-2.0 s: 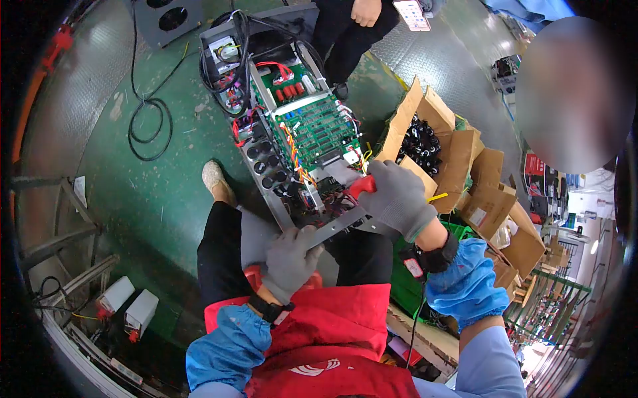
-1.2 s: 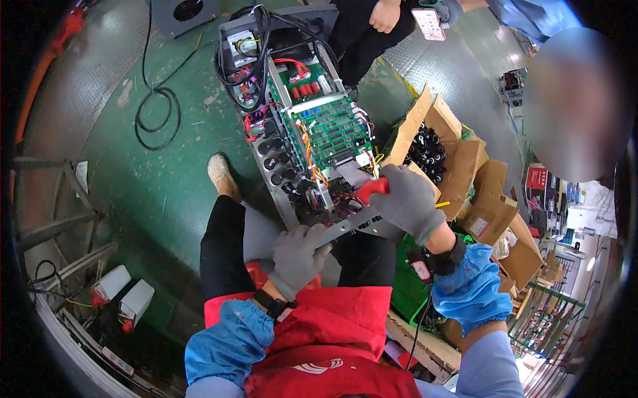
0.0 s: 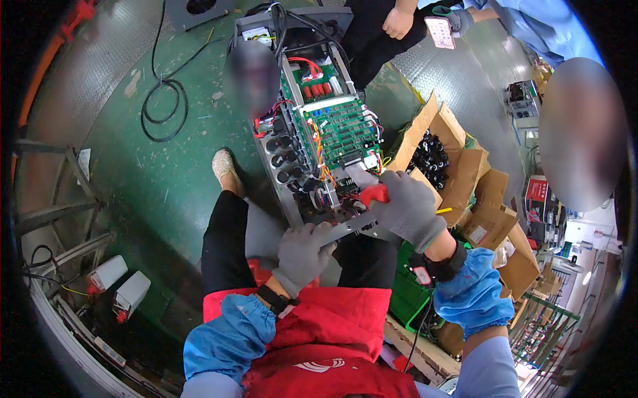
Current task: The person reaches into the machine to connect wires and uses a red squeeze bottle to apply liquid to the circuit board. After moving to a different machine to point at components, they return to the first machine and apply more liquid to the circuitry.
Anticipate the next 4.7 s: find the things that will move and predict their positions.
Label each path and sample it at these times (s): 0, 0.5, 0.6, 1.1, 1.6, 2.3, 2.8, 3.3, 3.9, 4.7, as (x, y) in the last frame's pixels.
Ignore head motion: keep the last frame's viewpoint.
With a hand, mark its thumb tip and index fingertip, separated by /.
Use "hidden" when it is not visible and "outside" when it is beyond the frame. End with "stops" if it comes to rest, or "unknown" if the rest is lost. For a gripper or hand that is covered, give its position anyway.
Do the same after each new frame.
red squeeze bottle: (376, 195) (368, 198) (368, 198) (370, 199) (371, 198) (422, 233) (372, 207) (369, 201) (366, 202) (431, 237)
right hand: (376, 204)/(387, 191) (371, 208)/(379, 192) (371, 208)/(379, 192) (371, 207)/(380, 192) (373, 207)/(382, 190) (431, 244)/(432, 229) (368, 216)/(382, 198) (365, 210)/(380, 191) (364, 211)/(378, 193) (450, 245)/(433, 237)

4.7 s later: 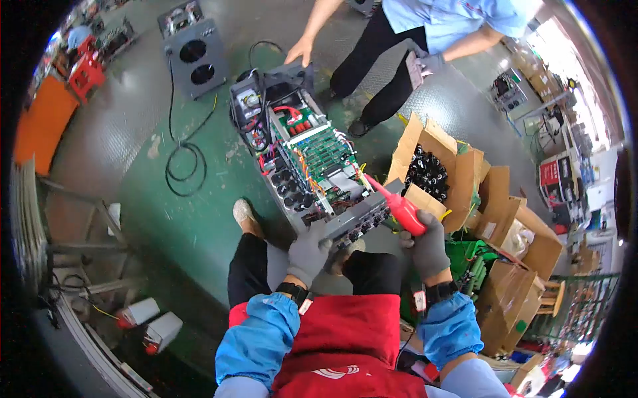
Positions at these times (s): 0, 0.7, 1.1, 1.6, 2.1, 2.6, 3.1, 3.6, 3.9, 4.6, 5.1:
red squeeze bottle: (404, 212) (430, 305) (429, 323) (417, 323) (388, 326) (382, 345) (368, 345) (322, 370) (310, 376) (308, 380) (369, 355)
left hand: (329, 242)/(322, 224) (339, 235)/(328, 213) (310, 279)/(304, 266) (299, 303)/(292, 294) (343, 331)/(339, 315) (391, 354)/(392, 342) (378, 349)/(374, 344) (335, 369)/(329, 363) (320, 374)/(314, 370) (321, 384)/(317, 380) (358, 377)/(354, 363)
right hand: (422, 213)/(408, 212) (444, 309)/(428, 309) (444, 329)/(425, 319) (432, 328)/(412, 324) (402, 329)/(383, 326) (394, 343)/(378, 349) (404, 330)/(404, 334) (352, 365)/(348, 362) (332, 380)/(331, 374) (321, 384)/(317, 369) (357, 369)/(353, 355)

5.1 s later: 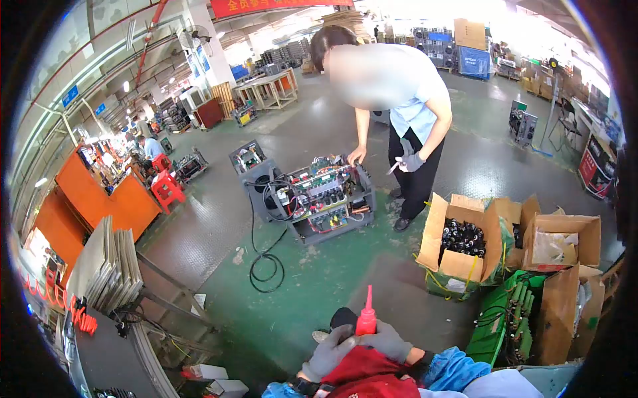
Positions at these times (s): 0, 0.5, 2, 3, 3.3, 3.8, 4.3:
red squeeze bottle: (367, 321) (299, 332) hidden hidden hidden hidden hidden
left hand: (351, 342)/(350, 330) outside unknown
right hand: (354, 340)/(354, 330) (295, 342)/(291, 331) unknown

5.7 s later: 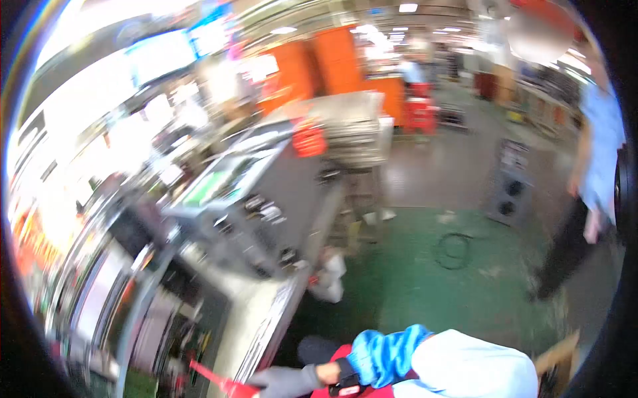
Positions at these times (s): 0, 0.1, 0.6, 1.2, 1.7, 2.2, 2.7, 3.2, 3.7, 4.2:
red squeeze bottle: (237, 389) outside outside (118, 390) (116, 388) (115, 384) outside hidden hidden hidden
left hand: outside/(241, 394) outside outside (113, 391)/(126, 389) (109, 386)/(121, 387) (109, 383)/(120, 384) outside/(119, 392) unknown
right hand: outside/(242, 397) outside (135, 397)/outside (116, 381)/(128, 391) (111, 378)/(125, 389) (110, 375)/(124, 386) (116, 391)/outside (137, 361)/(123, 343) stops

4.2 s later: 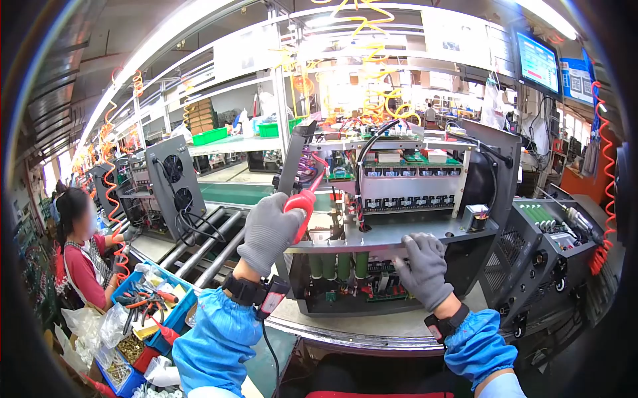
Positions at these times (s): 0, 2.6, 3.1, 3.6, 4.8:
red squeeze bottle: (299, 208) hidden hidden hidden (283, 194)

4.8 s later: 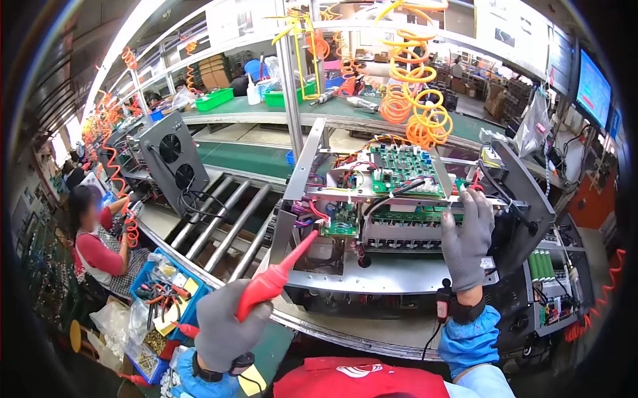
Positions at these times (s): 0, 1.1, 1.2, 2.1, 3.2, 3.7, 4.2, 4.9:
red squeeze bottle: (262, 289) (408, 262) (408, 259) (415, 258) (425, 260) (431, 256) (434, 259) (439, 261)
left hand: (268, 305)/(257, 286) (401, 261)/(408, 263) (400, 260)/(408, 259) (412, 255)/(420, 261) (417, 259)/(428, 261) (426, 253)/(433, 256) (427, 257)/(433, 262) (435, 258)/(440, 263)
right hand: (452, 214)/(468, 192) (413, 261)/(401, 260) (414, 260)/(401, 258) (420, 257)/(408, 257) (429, 257)/(416, 259) (437, 255)/(424, 255) (441, 256)/(426, 256) (444, 259)/(430, 262)

